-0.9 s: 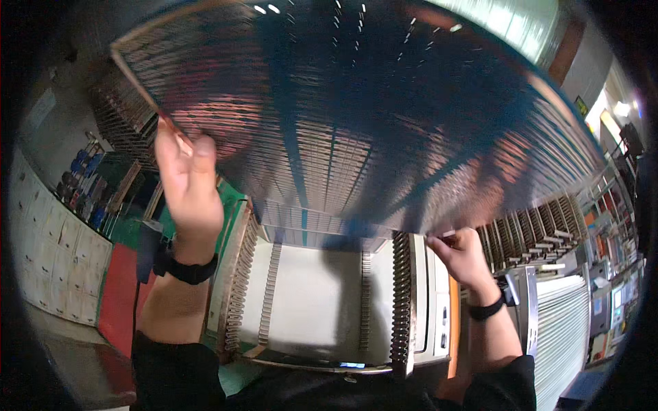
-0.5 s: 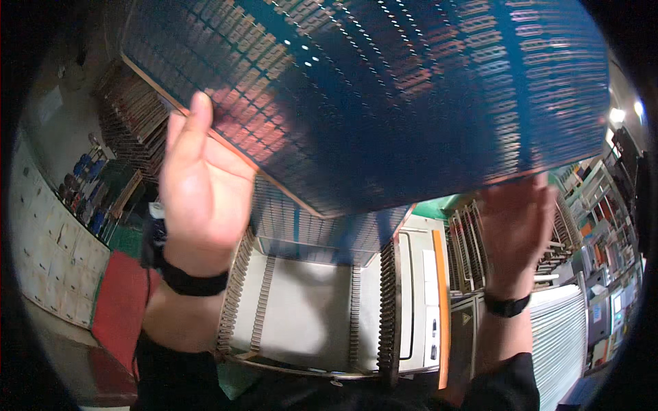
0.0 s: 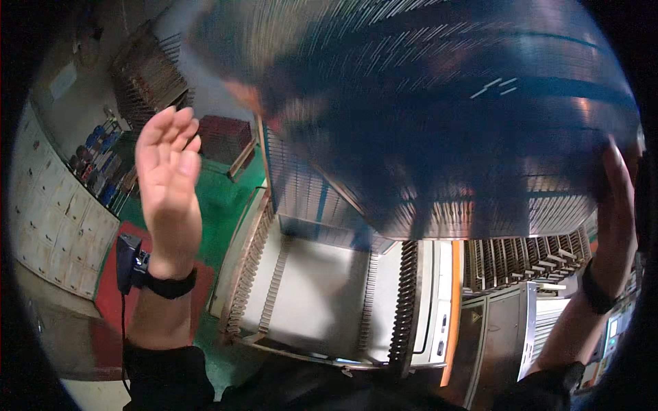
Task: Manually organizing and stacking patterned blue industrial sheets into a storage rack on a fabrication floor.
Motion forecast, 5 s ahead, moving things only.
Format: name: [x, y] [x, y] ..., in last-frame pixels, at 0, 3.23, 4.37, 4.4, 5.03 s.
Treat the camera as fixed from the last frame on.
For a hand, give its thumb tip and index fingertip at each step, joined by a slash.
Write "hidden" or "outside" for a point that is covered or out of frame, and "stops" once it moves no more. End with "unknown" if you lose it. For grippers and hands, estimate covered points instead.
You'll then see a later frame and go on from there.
slotted metal storage rack: [321, 288] [350, 255] [332, 267] [335, 268] [346, 263]
blue patterned sheet: [432, 113] [354, 247] stops
left hand: [184, 153]/[170, 113] [211, 195]/[230, 176] [204, 249]/[213, 212] [203, 234]/[222, 209] [207, 197]/[254, 192]
right hand: [610, 151]/[603, 117] [539, 230]/[547, 200] [427, 215]/[432, 218] [428, 211]/[430, 212] [423, 218]/[446, 210]

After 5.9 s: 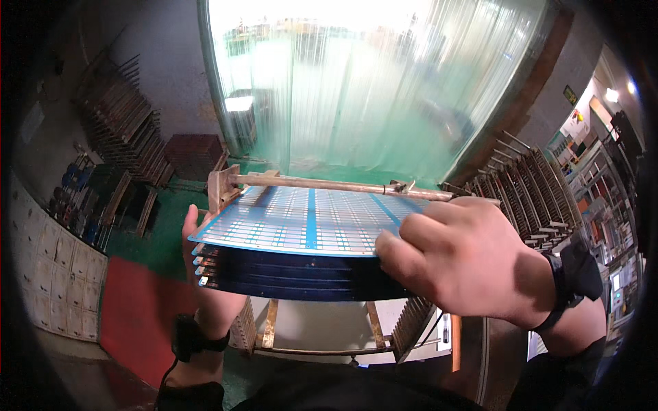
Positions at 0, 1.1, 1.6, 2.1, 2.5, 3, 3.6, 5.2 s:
blue patterned sheet: [334, 221] [333, 213] [321, 184] [499, 44] [364, 94] [230, 68] [303, 105] [391, 190]
left hand: [250, 249]/[202, 207] [240, 230]/[224, 197] [240, 225]/[231, 187] [248, 231]/[241, 201] [243, 166]/[213, 105] [172, 107]/[177, 93] [225, 145]/[235, 135] [247, 135]/[237, 105]
right hand: [411, 263]/[411, 248] [584, 159]/[587, 71] [406, 174]/[421, 173] unknown

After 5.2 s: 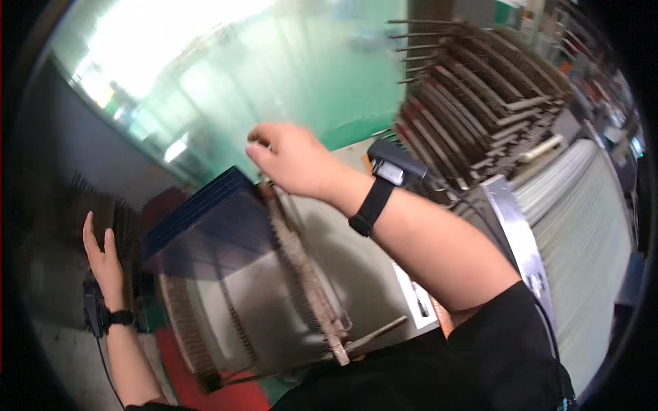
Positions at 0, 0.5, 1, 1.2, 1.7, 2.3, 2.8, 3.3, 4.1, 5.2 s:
stack of blue patterned sheets: hidden hidden hidden hidden hidden hidden hidden [492, 269] [314, 225] [199, 219]
right hand: [249, 151]/[254, 141] [596, 330]/[604, 315] unknown

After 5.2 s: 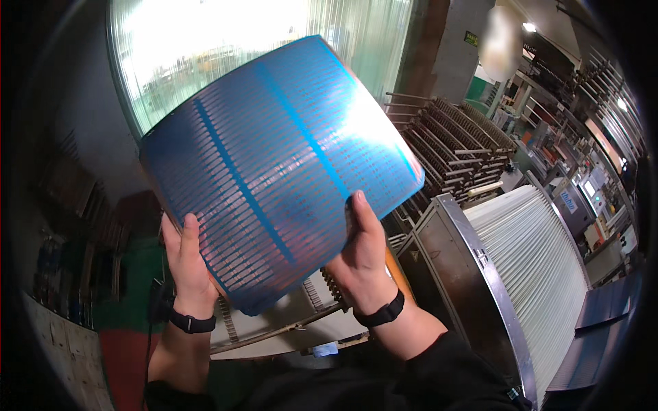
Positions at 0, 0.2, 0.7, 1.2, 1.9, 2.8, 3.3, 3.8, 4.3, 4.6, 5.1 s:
stack of blue patterned sheets: [278, 175] [313, 125] [269, 170] [242, 181] [211, 141] [199, 158] [209, 166] [205, 168] [211, 168] [209, 172] [211, 178]
left hand: [187, 213]/[187, 191] [180, 203]/[179, 184] [177, 180]/[207, 172] [133, 216]/[141, 197] [116, 190]/[129, 176] [129, 203]/[131, 195] [136, 200]/[137, 192] [136, 208]/[140, 205] [139, 206]/[144, 209] [136, 214]/[140, 208] [144, 218]/[148, 217]
right hand: [364, 192]/[339, 178] [394, 134]/[380, 120] [296, 220]/[280, 192] [384, 155]/[361, 153] [326, 152]/[325, 135] [295, 175]/[299, 167] [295, 188]/[305, 182] [299, 192]/[302, 185] [303, 192]/[309, 183] [305, 196]/[306, 190] [306, 197]/[311, 194]

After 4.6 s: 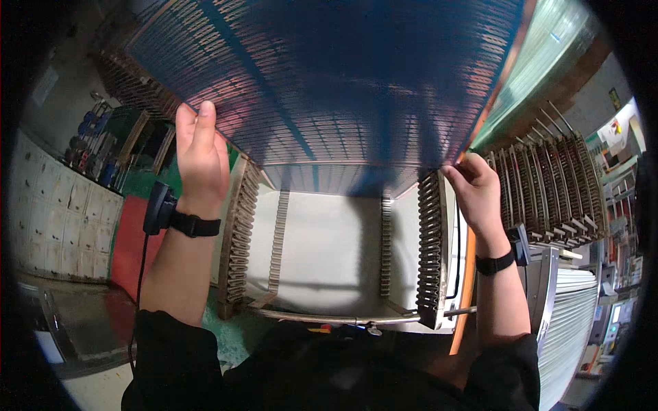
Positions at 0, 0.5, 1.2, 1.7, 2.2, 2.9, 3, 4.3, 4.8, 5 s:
stack of blue patterned sheets: [334, 77] [334, 87] [342, 99] [385, 168] stops
left hand: [203, 101]/[213, 93] [215, 109]/[222, 109] [213, 119]/[222, 114] [218, 114]/[239, 92] [458, 207]/[470, 221] [509, 332]/[507, 312] [508, 336]/[506, 317] [525, 337]/[527, 325] [525, 334]/[522, 328] [527, 340]/[525, 331]
right hand: [446, 169]/[450, 162] [443, 168]/[448, 167] [444, 174]/[445, 172] [536, 232]/[529, 222] unknown

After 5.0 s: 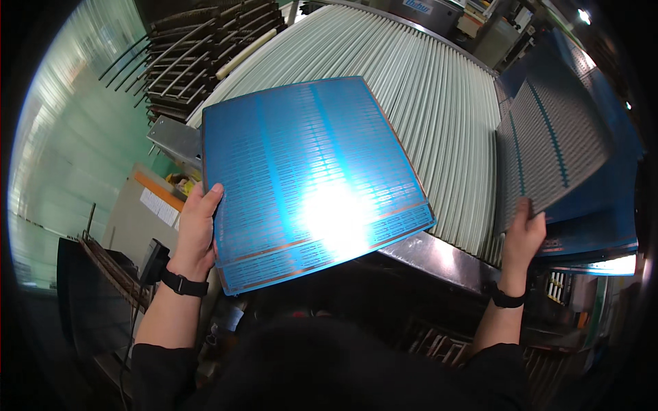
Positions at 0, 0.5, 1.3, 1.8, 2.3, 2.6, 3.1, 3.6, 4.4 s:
stack of blue patterned sheets: [311, 183] [330, 188] [330, 188] [298, 185] [299, 174] [231, 98] [280, 47] [148, 97] [213, 82]
blue patterned sheet: [550, 149] [510, 99] [266, 14] [294, 151] hidden hidden hidden hidden hidden
left hand: [220, 186]/[228, 176] [194, 195]/[191, 176] [174, 110]/[177, 94] [208, 184]/[196, 169] [219, 185]/[234, 174] [159, 154]/[177, 133] [138, 184]/[141, 152] [108, 175]/[73, 149] [135, 165]/[136, 151]
right hand: [526, 202]/[525, 199] [556, 167]/[550, 157] [441, 96]/[453, 79] [398, 155]/[398, 128] [410, 145]/[411, 125] [459, 129]/[454, 125] [417, 45]/[385, 32] unknown

